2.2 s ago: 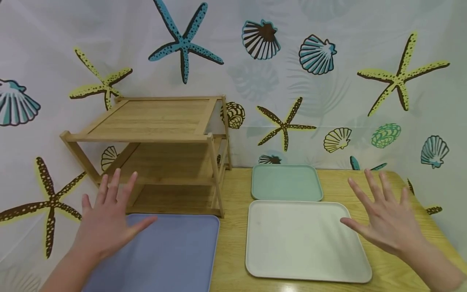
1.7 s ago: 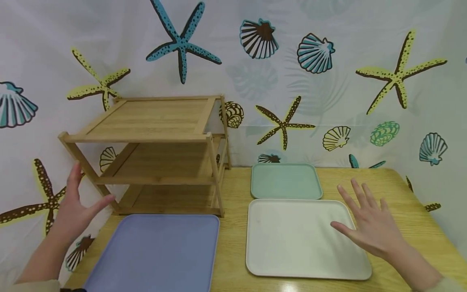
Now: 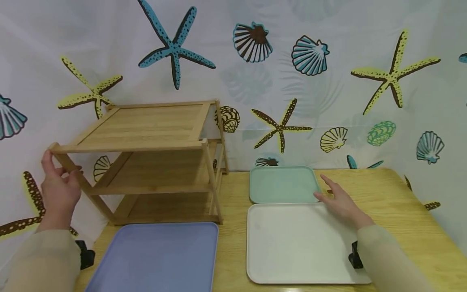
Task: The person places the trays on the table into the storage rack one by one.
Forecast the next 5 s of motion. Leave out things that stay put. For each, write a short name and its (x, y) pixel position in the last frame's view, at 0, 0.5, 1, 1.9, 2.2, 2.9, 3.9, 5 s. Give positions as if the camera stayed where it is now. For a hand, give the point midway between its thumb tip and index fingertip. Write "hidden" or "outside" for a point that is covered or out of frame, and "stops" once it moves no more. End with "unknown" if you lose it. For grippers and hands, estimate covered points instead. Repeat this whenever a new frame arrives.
small mint green tray: (285, 185) (285, 185) (284, 185) (286, 182) (285, 183) (287, 163) (268, 111) (192, 127)
right hand: (298, 180) (293, 183) (296, 185) (299, 179) (299, 178) (309, 165) (304, 117) (226, 124)

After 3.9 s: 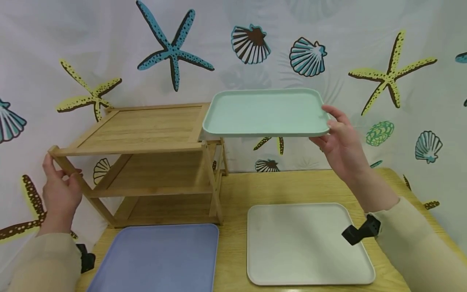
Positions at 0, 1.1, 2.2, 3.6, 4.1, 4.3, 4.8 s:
small mint green tray: (266, 112) (191, 129) (163, 127) (144, 124) stops
right hand: (303, 117) (225, 125) (187, 139) (206, 139) (260, 168) (283, 184) (327, 213)

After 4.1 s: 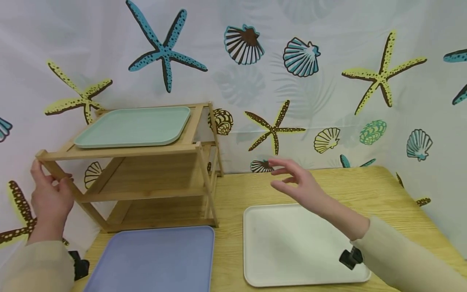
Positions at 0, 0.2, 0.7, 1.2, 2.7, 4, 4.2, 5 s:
white tray: (301, 243) (301, 243) (301, 243) (301, 243) (304, 240) (282, 243) (267, 247) (200, 239)
right hand: (255, 169) (278, 185) (323, 212) (337, 228) (329, 224) (322, 224) (311, 226) (254, 235)

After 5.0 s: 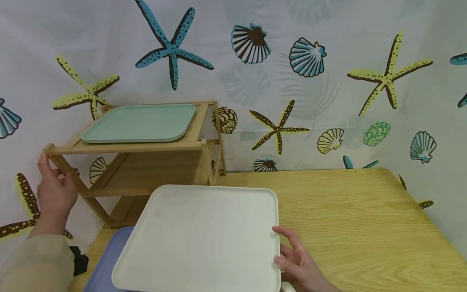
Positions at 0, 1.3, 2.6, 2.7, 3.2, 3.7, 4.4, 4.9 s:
white tray: (206, 234) (144, 227) (153, 184) (153, 184) (158, 171) (160, 167) stops
right hand: (258, 232) (192, 221) (189, 194) (188, 194) (191, 188) (187, 183) (185, 187) (207, 230)

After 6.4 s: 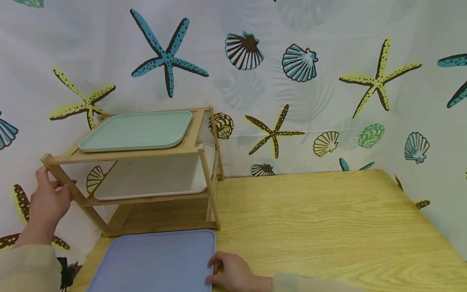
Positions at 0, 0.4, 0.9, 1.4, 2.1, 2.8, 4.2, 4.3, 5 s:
lavender blue tray: (153, 276) (153, 276) (153, 276) (156, 277) (162, 273) (152, 254) (160, 231) (160, 231) (163, 225)
right hand: (198, 260) (200, 257) (200, 255) (201, 251) (209, 248) (194, 242) (190, 237) (188, 243) (198, 232)

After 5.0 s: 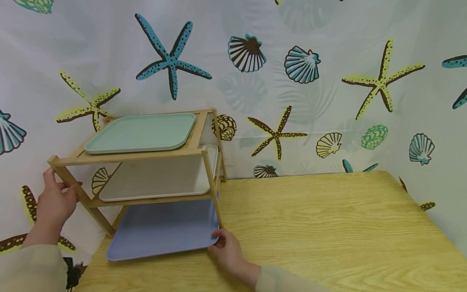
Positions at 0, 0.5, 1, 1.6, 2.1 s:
lavender blue tray: (166, 225) (164, 218) (165, 211) (167, 209) (168, 207)
right hand: (201, 233) (196, 228) (194, 223) stops

